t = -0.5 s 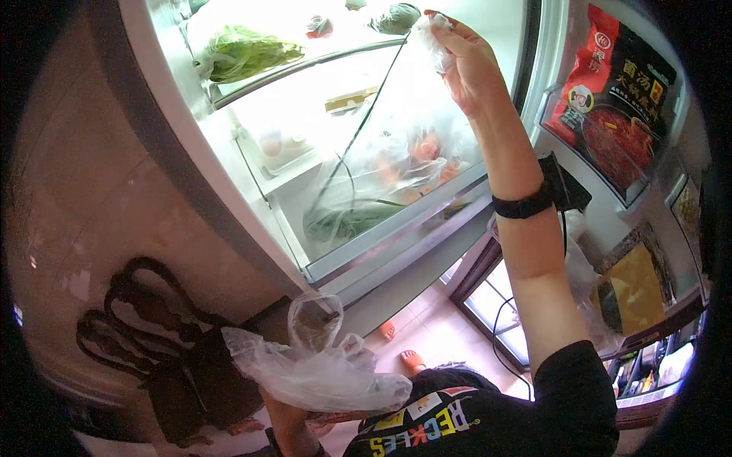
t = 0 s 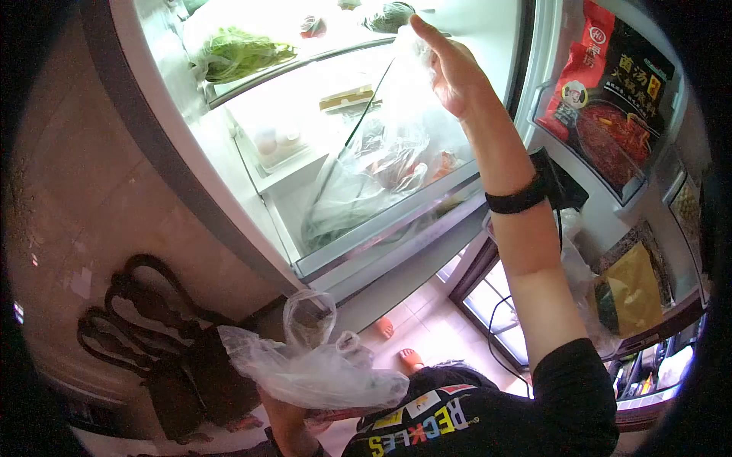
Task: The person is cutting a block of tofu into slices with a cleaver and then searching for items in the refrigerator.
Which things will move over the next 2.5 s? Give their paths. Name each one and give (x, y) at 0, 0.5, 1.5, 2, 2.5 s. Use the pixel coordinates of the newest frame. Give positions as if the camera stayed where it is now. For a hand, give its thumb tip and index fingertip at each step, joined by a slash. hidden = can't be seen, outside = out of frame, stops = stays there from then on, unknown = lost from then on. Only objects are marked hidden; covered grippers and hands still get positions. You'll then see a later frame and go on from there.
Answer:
crumpled translucent plastic bag with handles: (315, 366) (326, 366) (333, 397) (367, 404) (340, 380)
translucent plastic bag with reddish produce: (414, 131) (424, 155) (505, 307) (236, 386) (240, 314)
left hand: (309, 375)/(260, 353) (325, 367)/(284, 352) (320, 358)/(291, 330) (349, 384)/(324, 358) (338, 373)/(315, 349)
right hand: (415, 25)/(404, 30) (436, 93)/(439, 90) (490, 151)/(471, 154) (333, 400)/(325, 393) (453, 149)/(448, 143)

